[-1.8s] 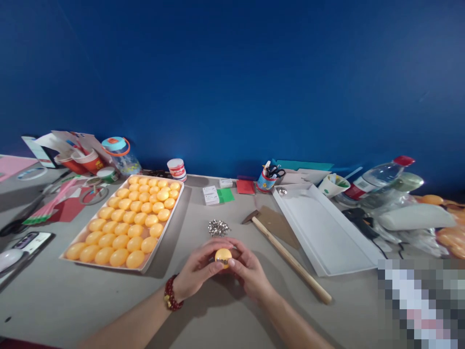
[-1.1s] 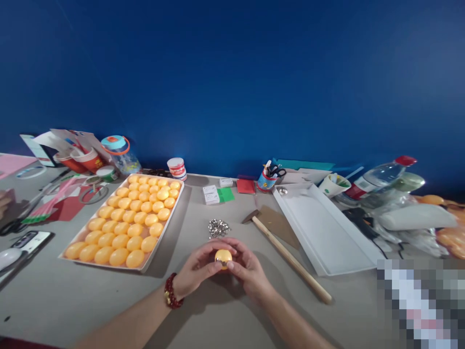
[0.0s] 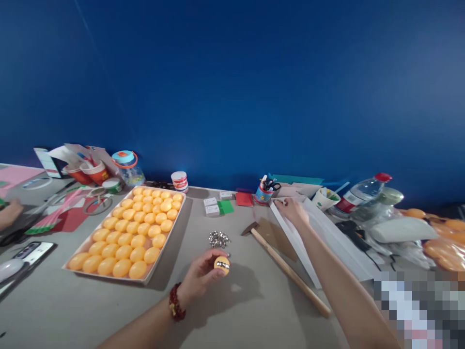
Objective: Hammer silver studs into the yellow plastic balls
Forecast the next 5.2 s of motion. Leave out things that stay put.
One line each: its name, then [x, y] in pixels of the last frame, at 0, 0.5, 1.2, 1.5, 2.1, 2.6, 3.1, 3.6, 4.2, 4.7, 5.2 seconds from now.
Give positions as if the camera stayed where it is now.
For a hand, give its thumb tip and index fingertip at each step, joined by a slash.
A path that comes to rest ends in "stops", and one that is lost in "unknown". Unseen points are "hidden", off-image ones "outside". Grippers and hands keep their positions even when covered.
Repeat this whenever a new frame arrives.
shiny silver stud-covered ball: [283, 204] [277, 228] [256, 258] [249, 252] [259, 258] [251, 241] [263, 250] [261, 248] [261, 251] [269, 242] [274, 221]
left hand: [224, 270]/[227, 258] [222, 264]/[225, 256] [220, 261]/[223, 253] stops
right hand: [277, 201]/[282, 204] [278, 213]/[269, 220] [250, 240]/[256, 253] [248, 234]/[250, 241] [252, 231]/[260, 252] [252, 231]/[250, 231] [258, 227]/[260, 242] [257, 229]/[257, 238] [258, 228]/[257, 243] [270, 220]/[266, 233] unknown

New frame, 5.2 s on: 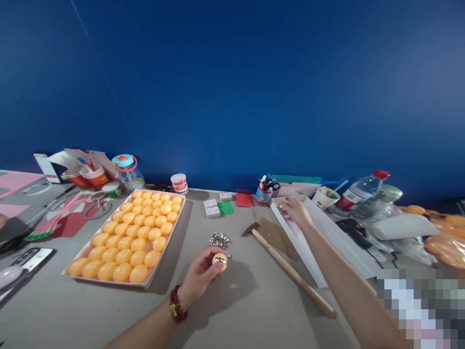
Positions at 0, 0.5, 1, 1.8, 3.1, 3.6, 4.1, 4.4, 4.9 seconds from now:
yellow plastic ball with a row of studs: [219, 262] [221, 262] [223, 263] [225, 263] [225, 277] [223, 272] [226, 269] stops
shiny silver stud-covered ball: [274, 220] [277, 203] stops
left hand: [223, 262]/[224, 255] [225, 265]/[225, 254] [225, 271]/[227, 255] [223, 267]/[228, 254] [234, 291]/[237, 262] [233, 285]/[227, 262] [225, 278]/[233, 257] [226, 276]/[229, 255] [225, 275]/[234, 259]

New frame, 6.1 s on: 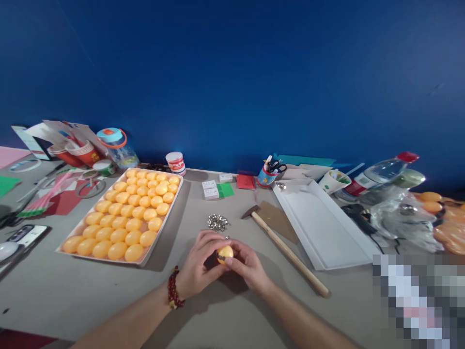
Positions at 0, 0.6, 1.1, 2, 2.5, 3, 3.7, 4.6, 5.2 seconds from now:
yellow plastic ball with a row of studs: [225, 255] [227, 257] [228, 259] [226, 258] [205, 229] [215, 241] [218, 243] [222, 250] [221, 247]
small silver stud: [227, 238] [227, 238] [227, 238] [227, 238] [227, 238] [231, 235] [235, 245] [232, 241] [230, 240]
left hand: [227, 265]/[231, 245] [229, 266]/[233, 249] [229, 266]/[235, 251] [229, 272]/[235, 247] [209, 234]/[208, 220] [218, 248]/[218, 231] [218, 250]/[222, 236] [222, 256]/[226, 241] [221, 253]/[226, 239]
right hand: [226, 259]/[222, 251] [223, 257]/[221, 256] [218, 259]/[221, 259] [229, 261]/[223, 254] [236, 236]/[233, 235] [234, 234]/[233, 237] [237, 242]/[240, 247] [236, 240]/[236, 241] [234, 242]/[235, 240]

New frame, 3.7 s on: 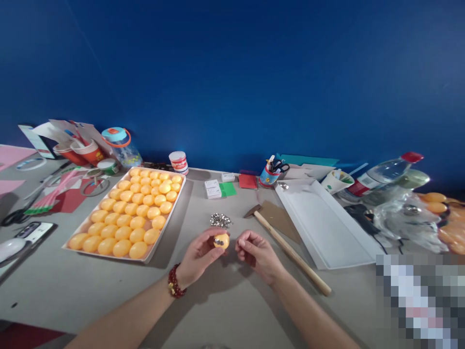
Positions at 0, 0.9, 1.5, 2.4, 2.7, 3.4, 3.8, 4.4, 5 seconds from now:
yellow plastic ball with a row of studs: [222, 241] [226, 248] [225, 245] [226, 247] [224, 245] [225, 255] stops
left hand: [221, 248]/[225, 235] [226, 254]/[230, 239] [225, 251]/[229, 237] [227, 253]/[231, 238] [224, 251]/[229, 237] [226, 262]/[233, 246] [226, 260]/[233, 243] stops

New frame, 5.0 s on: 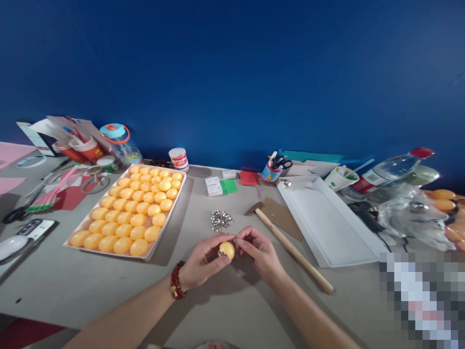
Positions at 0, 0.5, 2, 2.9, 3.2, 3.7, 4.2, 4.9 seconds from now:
small silver stud: [235, 240] [234, 251] stops
right hand: [239, 240]/[240, 241] [239, 249]/[239, 252] [232, 254]/[233, 253] stops

